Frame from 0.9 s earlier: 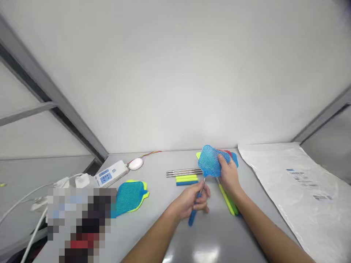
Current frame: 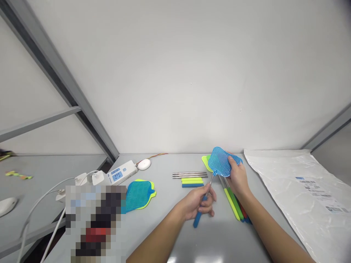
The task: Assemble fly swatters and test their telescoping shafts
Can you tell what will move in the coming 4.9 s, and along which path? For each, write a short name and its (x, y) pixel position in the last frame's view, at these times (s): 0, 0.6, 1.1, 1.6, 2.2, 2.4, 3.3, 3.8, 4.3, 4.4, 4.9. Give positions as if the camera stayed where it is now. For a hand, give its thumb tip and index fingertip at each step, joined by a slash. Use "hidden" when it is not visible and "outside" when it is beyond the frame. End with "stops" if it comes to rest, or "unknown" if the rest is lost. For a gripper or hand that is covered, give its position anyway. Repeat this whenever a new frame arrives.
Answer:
blue telescoping fly swatter: (212, 179) (212, 180) (209, 182) (208, 181) (211, 183) (211, 184) (178, 170) (187, 173) (187, 177) (188, 173) (181, 176)
left hand: (209, 183)/(215, 199) (208, 184)/(215, 200) (208, 184)/(208, 198) (209, 184)/(205, 196) (211, 184)/(209, 200) (212, 185)/(211, 200) (176, 165)/(183, 167) (185, 167)/(192, 169) (186, 168)/(193, 169) (184, 167)/(194, 167) (173, 170)/(182, 176)
right hand: (228, 156)/(226, 152) (227, 156)/(224, 153) (222, 159)/(219, 156) (223, 161)/(220, 159) (227, 157)/(223, 157) (227, 158)/(225, 163) (191, 197)/(190, 187) (194, 192)/(196, 194) (197, 186)/(195, 196) (199, 184)/(197, 193) (195, 188)/(195, 191)

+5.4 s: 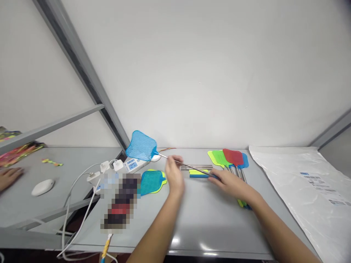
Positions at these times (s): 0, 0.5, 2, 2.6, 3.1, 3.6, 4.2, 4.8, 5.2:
blue telescoping fly swatter: (184, 164) (184, 165) (157, 155) (146, 150) (129, 147) (142, 143) (157, 146) (162, 163) (178, 163)
left hand: (171, 157)/(178, 160) (172, 159)/(180, 163) (178, 159)/(187, 162) (160, 154)/(171, 158) (129, 147)/(145, 150) (191, 162)/(201, 166) (196, 163)/(208, 165) (142, 153)/(153, 159) (168, 156)/(181, 163)
right hand: (209, 178)/(212, 182) (215, 178)/(221, 184) (240, 184)/(241, 187) (242, 189)/(246, 193) (235, 187)/(239, 191) (238, 188)/(238, 190) (234, 191)/(234, 193) (237, 191)/(238, 192) (239, 190)/(243, 194)

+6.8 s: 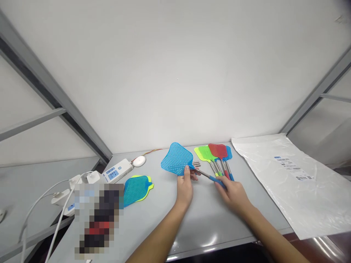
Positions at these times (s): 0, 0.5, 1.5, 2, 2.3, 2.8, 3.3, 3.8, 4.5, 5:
blue telescoping fly swatter: (196, 171) (219, 158) (217, 162) (220, 162) (220, 162) (212, 148) stops
blue mesh swatter head: (136, 189) (136, 189) (136, 189) (136, 189) (136, 189) (136, 189) (129, 195) (130, 195) (172, 194) (182, 211)
telescoping metal shaft: hidden hidden hidden hidden hidden hidden hidden (180, 166) (185, 147) (207, 150)
left hand: (187, 165)/(196, 170) (207, 180)/(211, 185) (204, 178)/(208, 185) (204, 178)/(208, 184) (202, 178)/(207, 184) (172, 184)/(176, 184) (146, 197)/(137, 180) (145, 197)/(144, 181) (165, 175)/(167, 171) (191, 187)/(190, 186)
right hand: (216, 184)/(215, 182) (228, 175)/(230, 176) (225, 173)/(228, 176) (225, 175)/(227, 177) (225, 174)/(228, 177) (188, 192)/(191, 192) (180, 167)/(183, 169) (174, 167)/(175, 163) (187, 152)/(185, 149) (201, 152)/(199, 157)

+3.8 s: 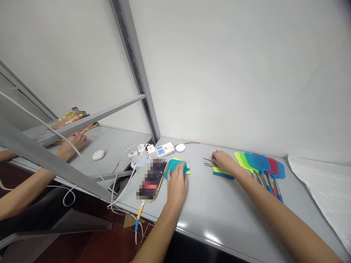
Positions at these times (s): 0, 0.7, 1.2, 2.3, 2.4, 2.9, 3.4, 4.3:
blue mesh swatter head: (175, 169) (212, 181) (210, 201) stops
telescoping metal shaft: (217, 161) (238, 144) (262, 154) (275, 165) (276, 166) (277, 167) (274, 167) (268, 163)
blue handle grip: (223, 175) (223, 175) (223, 175) (226, 175) (228, 176) (236, 178) (233, 187) (237, 184)
left hand: (184, 175)/(186, 163) (209, 163)/(211, 161) (228, 185)/(227, 184) (219, 174)/(219, 174) (221, 173)/(221, 174) (247, 178)/(242, 178) (241, 189)/(235, 186) (253, 182)/(247, 191)
right hand: (211, 161)/(212, 157) (240, 149)/(237, 146) (255, 154)/(249, 159) unknown

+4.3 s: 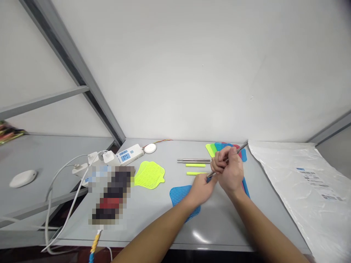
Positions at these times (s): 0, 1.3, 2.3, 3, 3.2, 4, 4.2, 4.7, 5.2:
blue mesh swatter head: (183, 200) (183, 200) (183, 200) (183, 200) (183, 200) (182, 206) (187, 202) (200, 218) (220, 149)
telescoping metal shaft: (230, 157) (217, 169) (214, 175) (214, 176) (214, 177) (145, 180) (153, 185) (167, 190) (204, 176)
left hand: (220, 176)/(217, 185) (218, 179)/(225, 176) (216, 180)/(214, 189) (216, 185)/(219, 188) (217, 185)/(219, 188) (147, 186)/(159, 195) (155, 193)/(162, 195) (170, 196)/(174, 194) (206, 181)/(208, 180)
right hand: (233, 148)/(223, 162) (208, 169)/(199, 171) (209, 157)/(212, 173) (210, 162)/(213, 176) (210, 163)/(213, 177) (178, 215)/(173, 190) (175, 232)/(173, 194) (188, 199)/(196, 194) (247, 138)/(243, 148)

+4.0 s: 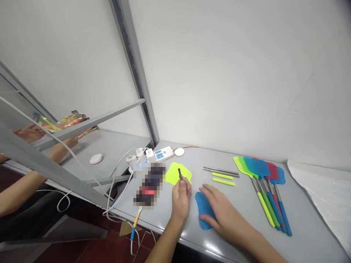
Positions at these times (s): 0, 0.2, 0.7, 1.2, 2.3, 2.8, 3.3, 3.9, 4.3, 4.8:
blue mesh swatter head: (206, 210) (210, 209) (225, 230) (256, 160) (250, 171) (254, 175) (254, 172) (249, 174) (244, 177) (193, 155)
telescoping metal shaft: (180, 175) (185, 181) (197, 188) (236, 183) (236, 187) (238, 190) (236, 190) (232, 191) (231, 194) (216, 183)
left hand: (183, 180)/(190, 191) (187, 188)/(192, 192) (201, 194)/(204, 194) (238, 188)/(240, 188) (239, 189)/(242, 190) (237, 189)/(242, 196) (235, 192)/(239, 197) (232, 196)/(233, 205) (232, 197)/(235, 206) (214, 183)/(224, 184)
right hand: (205, 215)/(201, 190) (201, 230)/(199, 195) (215, 203)/(223, 201) (291, 150)/(286, 161) (253, 165)/(250, 162) (256, 170)/(250, 170) (249, 171)/(247, 166) (240, 174)/(236, 174) (233, 186)/(229, 181) (232, 205)/(225, 204)

